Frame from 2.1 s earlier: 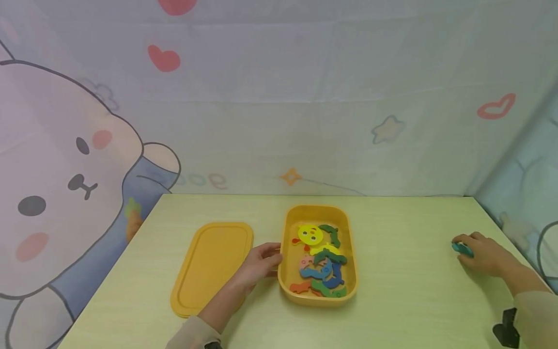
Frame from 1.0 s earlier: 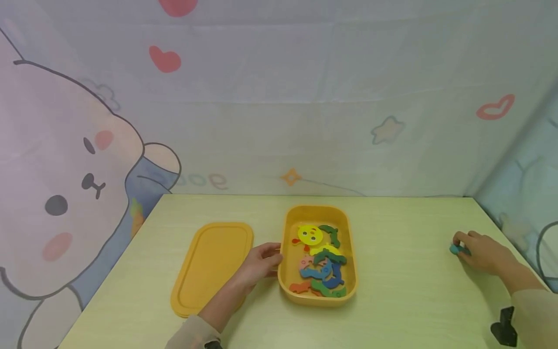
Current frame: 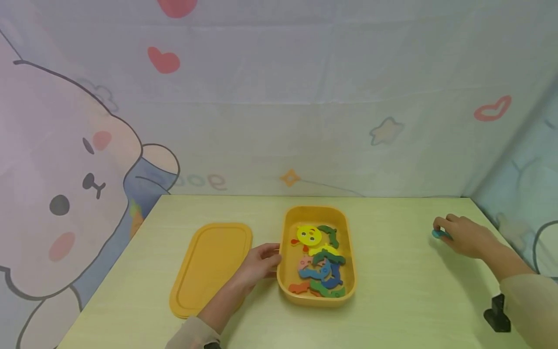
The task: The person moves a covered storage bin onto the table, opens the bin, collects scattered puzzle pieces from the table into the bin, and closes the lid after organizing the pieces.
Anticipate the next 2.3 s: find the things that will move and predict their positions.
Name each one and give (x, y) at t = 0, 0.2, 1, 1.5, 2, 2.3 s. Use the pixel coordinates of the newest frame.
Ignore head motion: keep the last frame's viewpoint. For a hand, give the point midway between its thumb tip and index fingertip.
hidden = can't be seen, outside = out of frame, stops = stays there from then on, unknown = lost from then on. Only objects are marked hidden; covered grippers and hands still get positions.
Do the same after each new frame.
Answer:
light blue puzzle piece: (440, 234) (434, 231) (395, 223) (375, 218) (360, 218) hidden
right hand: (425, 233) (419, 231) (385, 222) (367, 219) (353, 218) unknown

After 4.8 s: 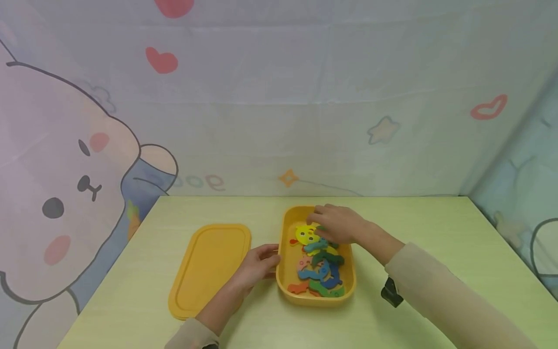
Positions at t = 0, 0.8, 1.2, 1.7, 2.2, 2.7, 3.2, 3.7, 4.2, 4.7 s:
left hand: (279, 245) (265, 243) (250, 243) (234, 242) (215, 240) (200, 240) (192, 244) (190, 250) stops
right hand: (308, 227) (299, 229) (285, 232) (264, 237) (252, 241) (243, 240) (239, 243) (238, 252) stops

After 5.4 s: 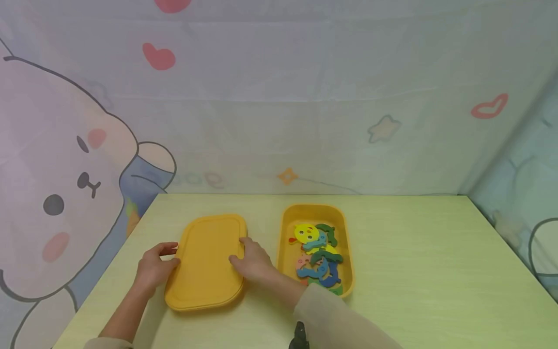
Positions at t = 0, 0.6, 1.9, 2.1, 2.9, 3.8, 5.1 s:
yellow plastic bin lid: (208, 262) (209, 253) (231, 248) (237, 247) (266, 242) (299, 241) (315, 247)
left hand: (183, 247) (183, 240) (203, 234) (209, 232) (235, 228) (264, 227) (278, 233)
right hand: (237, 242) (245, 233) (268, 230) (273, 229) (298, 226) (331, 227) (345, 233)

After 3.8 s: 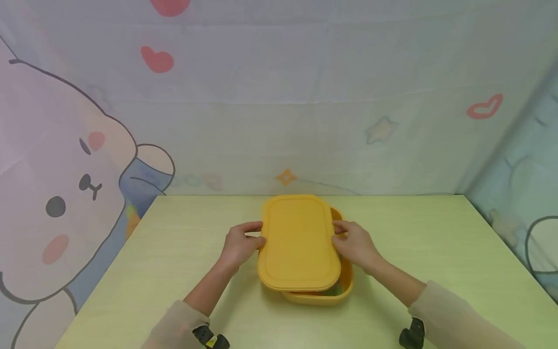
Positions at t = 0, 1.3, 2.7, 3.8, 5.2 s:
yellow plastic bin lid: (298, 241) (314, 247) (314, 251) (313, 252) hidden
left hand: (263, 228) (277, 233) (278, 237) (280, 253) unknown
right hand: (330, 227) (343, 233) (342, 236) (333, 256) unknown

